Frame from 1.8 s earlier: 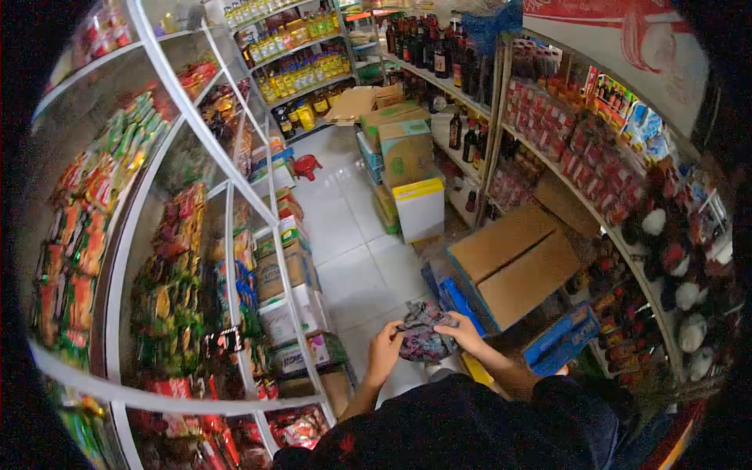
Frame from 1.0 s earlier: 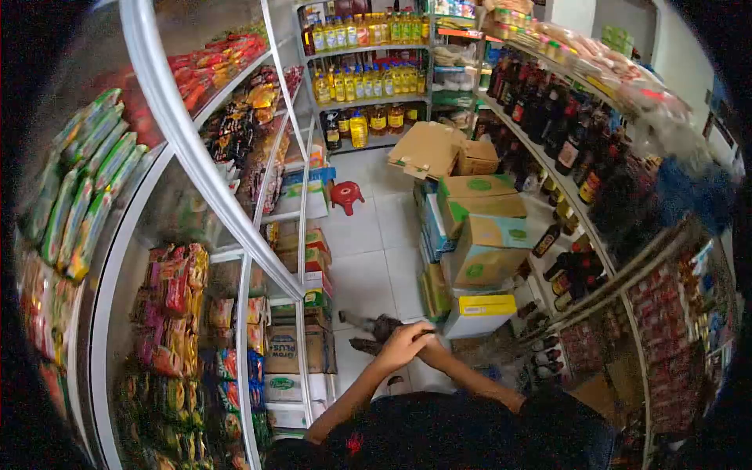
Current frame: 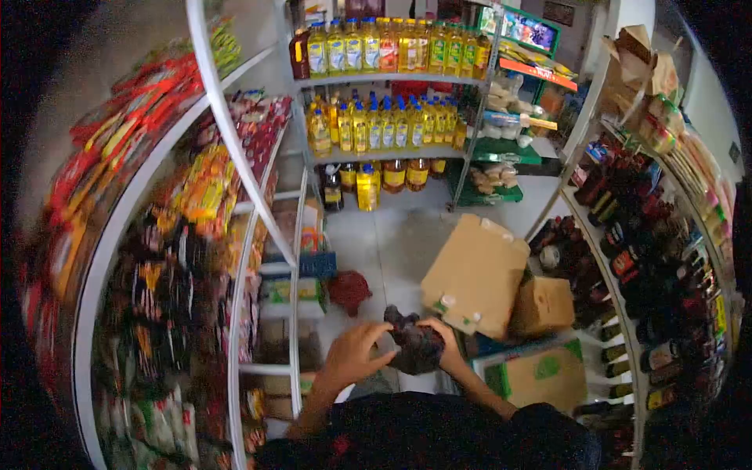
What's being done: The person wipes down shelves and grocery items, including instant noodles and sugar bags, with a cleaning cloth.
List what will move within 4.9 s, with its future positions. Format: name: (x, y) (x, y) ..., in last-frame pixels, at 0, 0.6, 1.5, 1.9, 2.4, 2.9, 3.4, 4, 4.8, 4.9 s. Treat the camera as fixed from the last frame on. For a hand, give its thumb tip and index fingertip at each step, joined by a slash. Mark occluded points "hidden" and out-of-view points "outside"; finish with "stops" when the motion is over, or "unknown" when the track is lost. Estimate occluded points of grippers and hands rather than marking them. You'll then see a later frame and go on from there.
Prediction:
dark patterned cleaning cloth: (414, 342) (369, 197) (478, 150) (493, 133) (520, 90) (508, 62) (509, 61) (517, 63) (573, 84) (576, 87)
left hand: (395, 357)/(392, 332) (355, 195)/(353, 186) (459, 130)/(462, 133) (486, 133)/(488, 136) (499, 95)/(499, 95) (499, 78)/(498, 75) (506, 72)/(504, 66) stops
right hand: (418, 341)/(416, 327) (403, 218)/(399, 205) (481, 146)/(487, 151) (500, 132)/(508, 132) (521, 93)/(525, 87) (510, 66)/(509, 60) (509, 64)/(511, 60) (516, 65)/(519, 62) (571, 82)/(575, 83) (574, 83)/(578, 85)

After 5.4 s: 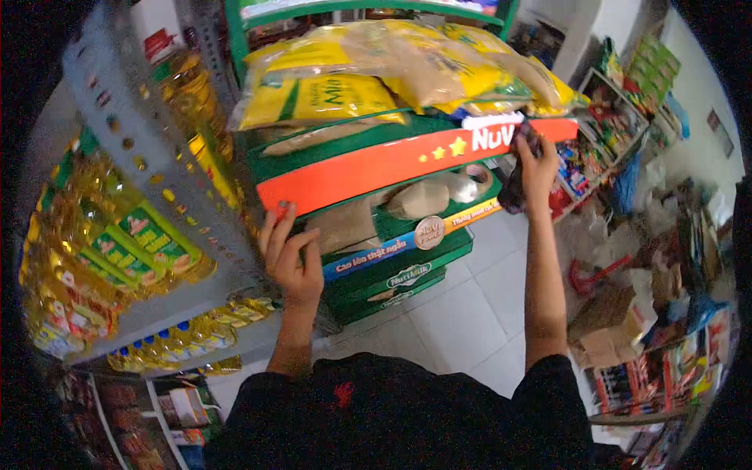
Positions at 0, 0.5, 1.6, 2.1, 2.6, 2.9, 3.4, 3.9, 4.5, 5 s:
dark patterned cleaning cloth: (522, 167) (325, 199) (346, 285) (409, 250) (424, 248) (432, 237) (462, 234) (493, 224) (426, 243) (406, 261)
left hand: (309, 236)/(314, 233) (304, 247)/(308, 237) (339, 307)/(323, 295) (349, 288)/(338, 273) (347, 287)/(344, 274) (347, 285)/(342, 274) (345, 286)/(341, 275) (342, 288)/(332, 272) (347, 286)/(337, 270) (374, 287)/(364, 270)
right hand: (520, 139)/(530, 136) (318, 206)/(326, 187) (339, 288)/(326, 277) (408, 260)/(406, 243) (423, 245)/(433, 231) (429, 233)/(443, 225) (460, 217)/(468, 212) (499, 201)/(505, 205) (424, 238)/(432, 224) (404, 249)/(405, 229)

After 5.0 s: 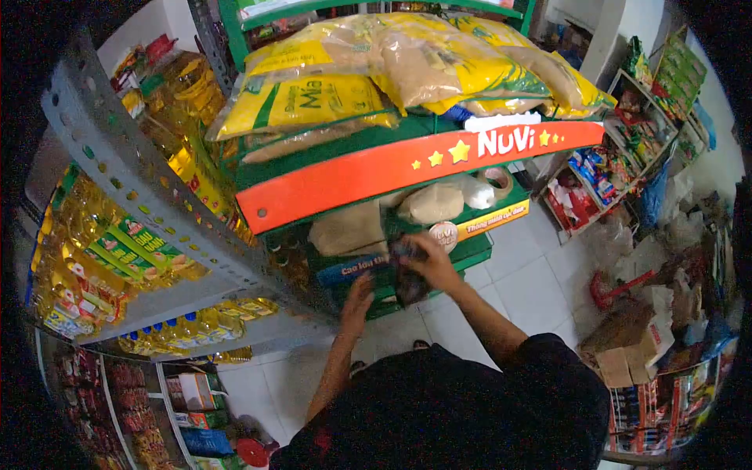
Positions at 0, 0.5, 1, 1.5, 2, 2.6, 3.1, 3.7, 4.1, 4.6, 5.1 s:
dark patterned cleaning cloth: (408, 270) (438, 221) (454, 209) (436, 220) (411, 315) (322, 380) (328, 356) (429, 288) (350, 229) (356, 266) (371, 339)
small bag of white sugar: (476, 192) (476, 192) (476, 192) (476, 192) (476, 192) (472, 196) (497, 195) (421, 275) (376, 277) (386, 282) (362, 262)
left hand: (374, 294)/(366, 276) (410, 237)/(401, 214) (420, 223)/(405, 197) (419, 218)/(406, 197) (406, 297)/(402, 290) (306, 371)/(313, 363) (327, 357)/(308, 341) (420, 308)/(426, 280) (362, 247)/(354, 224) (367, 282)/(353, 255) (372, 349)/(361, 326)
right hand: (407, 257)/(409, 236) (438, 199)/(444, 184) (451, 195)/(460, 182) (441, 204)/(448, 193) (422, 291)/(421, 277) (455, 176)/(460, 157) (505, 182)/(496, 178) (436, 262)/(416, 261) (397, 244)/(372, 245) (393, 257)/(378, 256) (385, 246)/(363, 241)

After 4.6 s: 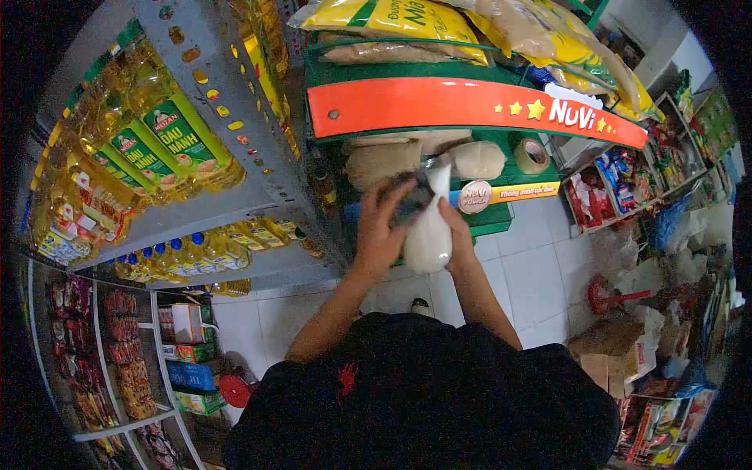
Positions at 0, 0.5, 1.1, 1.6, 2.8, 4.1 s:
dark patterned cleaning cloth: (408, 199) (407, 280) (377, 247) (394, 254) (428, 288) (427, 231)
small bag of white sugar: (429, 223) (400, 201) (396, 265) (425, 236) (485, 262) (444, 273)
left hand: (415, 218)/(408, 186) (403, 291)/(400, 264) (381, 268)/(377, 239) (398, 276)/(400, 244) (441, 292)/(443, 272) (442, 239)/(447, 227)
right hand: (444, 198)/(425, 195) (439, 184)/(414, 176) (430, 244)/(409, 232) (464, 238)/(446, 215) (494, 267)/(492, 245) (477, 248)/(455, 238)

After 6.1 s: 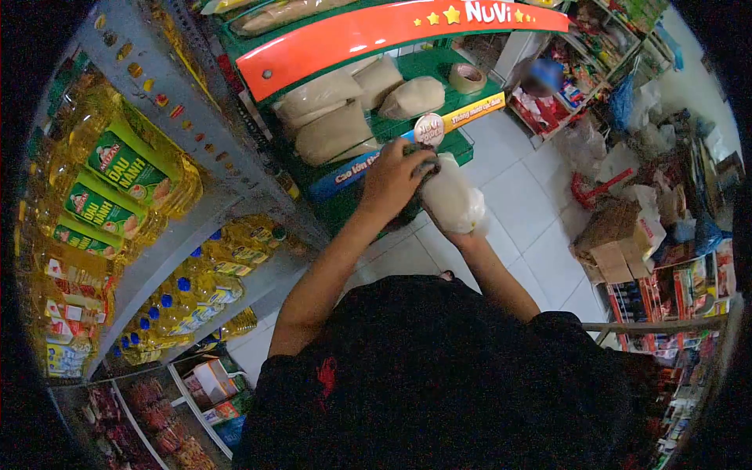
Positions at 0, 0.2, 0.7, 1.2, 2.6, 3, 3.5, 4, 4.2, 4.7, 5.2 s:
dark patterned cleaning cloth: (415, 174) (458, 203) (462, 199) (444, 193) (373, 260) (420, 192) (507, 154) (517, 169) (518, 150) (431, 181) (415, 237)
small bag of white sugar: (451, 196) (449, 179) (454, 198) (446, 200) (430, 83) (424, 75) stops
bag of brown sugar: (412, 99) (412, 99) (412, 99) (412, 99) (412, 99) (412, 99) (420, 96) (411, 87) (405, 91) (377, 206) (362, 220)
left hand: (430, 177)/(434, 160) (460, 209)/(468, 193) (462, 203)/(469, 188) (454, 204)/(459, 187) (370, 259)/(351, 249) (405, 181)/(394, 185) (444, 110)/(433, 73) (427, 98)/(417, 64) (426, 90)/(398, 65) (358, 217)/(372, 192) unknown
right hand: (445, 187)/(437, 166) (443, 191)/(438, 171) (478, 172)/(448, 170) (454, 188)/(438, 178) (430, 72)/(427, 51) (438, 74)/(436, 65) (505, 151)/(510, 132) (515, 168)/(522, 146) (516, 149)/(522, 126) (441, 193)/(423, 165) (421, 244)/(397, 231)

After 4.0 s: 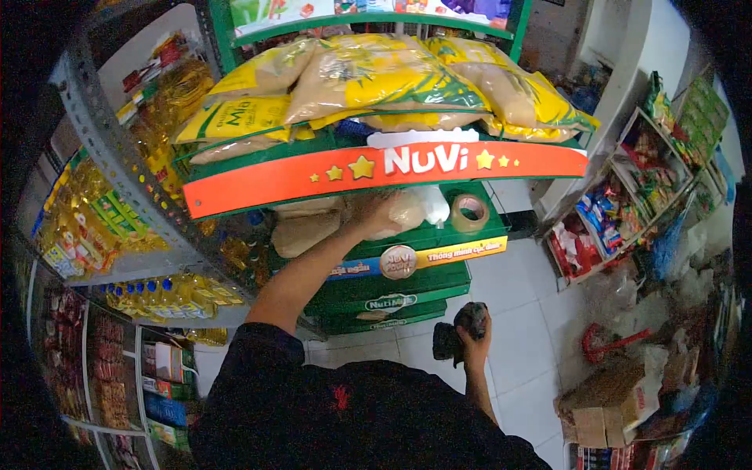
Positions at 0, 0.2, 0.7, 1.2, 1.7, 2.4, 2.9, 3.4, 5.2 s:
dark patterned cleaning cloth: (462, 330) (463, 314) (319, 320) (285, 355) (290, 347) (278, 290) (265, 291) (254, 312) (319, 292)
bag of brown sugar: (396, 213) (380, 218) (309, 314) (292, 318) (274, 323) (305, 331) (300, 332) (293, 336) (315, 315)
left hand: (396, 231)/(400, 193) (384, 226)/(371, 192) (270, 317)/(300, 302) unknown
right hand: (458, 330)/(481, 307) (458, 313)/(482, 288) (327, 332)/(314, 305) (291, 362)/(270, 344) (298, 360)/(278, 340) (276, 310)/(275, 284) (267, 306)/(252, 284) (254, 320)/(247, 304) (313, 306)/(311, 275)

